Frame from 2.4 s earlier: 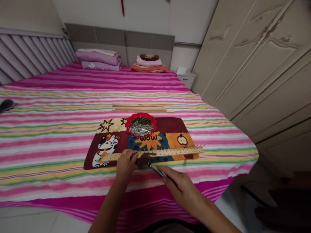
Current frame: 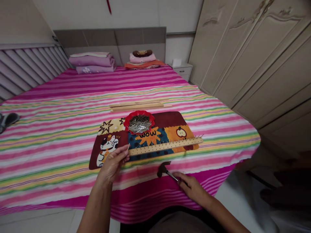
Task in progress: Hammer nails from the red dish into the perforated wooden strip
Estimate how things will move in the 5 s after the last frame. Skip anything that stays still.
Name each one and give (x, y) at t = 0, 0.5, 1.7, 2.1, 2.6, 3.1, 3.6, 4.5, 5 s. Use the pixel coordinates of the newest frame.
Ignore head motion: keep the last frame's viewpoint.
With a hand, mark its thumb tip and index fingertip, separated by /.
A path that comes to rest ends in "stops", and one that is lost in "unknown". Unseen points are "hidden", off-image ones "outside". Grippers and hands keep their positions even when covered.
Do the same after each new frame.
claw hammer: (172, 175) (171, 175) (140, 150) (147, 164) (171, 177) (171, 177) (171, 179) (139, 153) (140, 161)
left hand: (130, 152)/(128, 147) (129, 150)/(126, 149) (130, 152)/(131, 152) (130, 152)/(131, 152) (131, 135)/(133, 133) (133, 133)/(135, 133) (127, 147)/(124, 147) (125, 152)/(126, 151) (125, 152)/(126, 152)
right hand: (179, 180)/(171, 174) (179, 181)/(171, 175) (148, 157)/(139, 149) (157, 171)/(147, 162) (180, 185)/(171, 179) (180, 184)/(171, 179) (179, 185)/(170, 179) (148, 163)/(140, 153) (149, 168)/(139, 158)

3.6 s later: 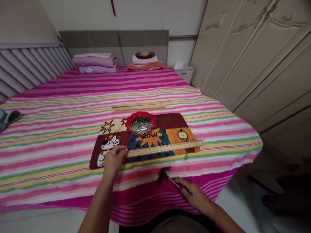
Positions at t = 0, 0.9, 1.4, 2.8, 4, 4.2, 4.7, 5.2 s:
claw hammer: (172, 181) (141, 154) (142, 162) (175, 180) (173, 181) (174, 182) (162, 183) (126, 151)
small metal nail: hidden hidden hidden (135, 131) (121, 152) stops
left hand: (129, 147)/(126, 148) (127, 153)/(128, 152) (126, 153)/(128, 153) (135, 127)/(133, 129) (122, 150)/(120, 149) (122, 150)/(120, 150) (123, 152)/(123, 152) (122, 153)/(123, 154)
right hand: (180, 188)/(171, 181) (150, 164)/(142, 155) (151, 170)/(141, 160) (184, 187)/(175, 184) (181, 188)/(173, 184) (181, 188)/(173, 185) (170, 189)/(163, 184) (134, 158)/(125, 150)

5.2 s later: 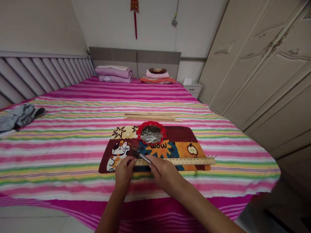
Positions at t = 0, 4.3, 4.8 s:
claw hammer: (144, 157) hidden (180, 194)

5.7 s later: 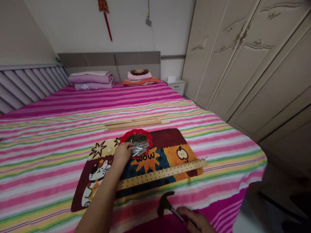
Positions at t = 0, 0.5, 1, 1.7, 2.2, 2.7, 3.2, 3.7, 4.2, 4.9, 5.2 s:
claw hammer: (175, 212) (176, 212) (173, 214) (173, 218) (125, 207) (111, 194) (167, 225) (172, 218) (172, 219) (172, 221) (169, 229)
small metal nail: hidden hidden (103, 184) (108, 187) (109, 190) hidden hidden hidden hidden hidden hidden
small metal nail: hidden hidden (125, 168) (125, 168) (125, 168) (125, 168) (125, 168) (115, 171) (102, 175) (105, 185) (106, 185)
left hand: (130, 147)/(133, 147) (132, 145)/(132, 147) (106, 184)/(103, 185) (107, 187)/(107, 186) (107, 190)/(109, 188) (106, 191)/(108, 189) (102, 179)/(104, 178) (123, 167)/(119, 168) (100, 173)/(99, 177) (101, 187)/(100, 187) (102, 189)/(102, 189)
right hand: (182, 221)/(174, 219) (187, 222)/(176, 218) (182, 222)/(174, 215) (180, 226)/(173, 216) (137, 219)/(124, 204) (121, 204)/(112, 191) outside/(164, 220) (180, 228)/(171, 214) (179, 230)/(170, 215) (178, 232)/(170, 216) outside/(166, 223)

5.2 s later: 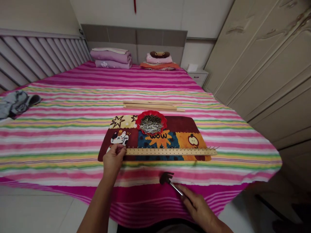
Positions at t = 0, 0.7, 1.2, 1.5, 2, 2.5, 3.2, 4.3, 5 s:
claw hammer: (175, 188) (134, 149) (142, 169) (145, 162) (135, 156) (178, 182) (179, 180) (177, 182) (176, 182)
left hand: (125, 147)/(124, 148) (123, 150)/(124, 150) (123, 150)/(124, 151) (125, 150)/(125, 150) (124, 151)/(124, 151) (139, 135)/(139, 134) (152, 128)/(153, 129) (115, 150)/(111, 153) (119, 147)/(116, 149)
right hand: (180, 195)/(173, 183) (141, 157)/(133, 148) (152, 175)/(140, 163) (153, 170)/(142, 159) (144, 164)/(133, 155) (185, 190)/(176, 180) (188, 189)/(178, 180) (184, 188)/(176, 181) (185, 189)/(176, 181)

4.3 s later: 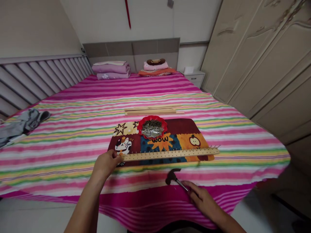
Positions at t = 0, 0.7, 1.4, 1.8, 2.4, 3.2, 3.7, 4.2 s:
claw hammer: (181, 184) (181, 184) (179, 188) (152, 173) (129, 155) (183, 182) stops
left hand: (119, 156)/(116, 160) (123, 153)/(120, 155) (125, 154)/(126, 154) (123, 156)/(124, 156) (123, 156)/(125, 157) (143, 136)/(144, 135) (151, 133)/(152, 135) (144, 128)/(143, 128)
right hand: (189, 189)/(180, 183) (189, 190)/(181, 183) (185, 195)/(177, 185) (160, 180)/(152, 171) (136, 161)/(128, 155) (190, 189)/(182, 181) stops

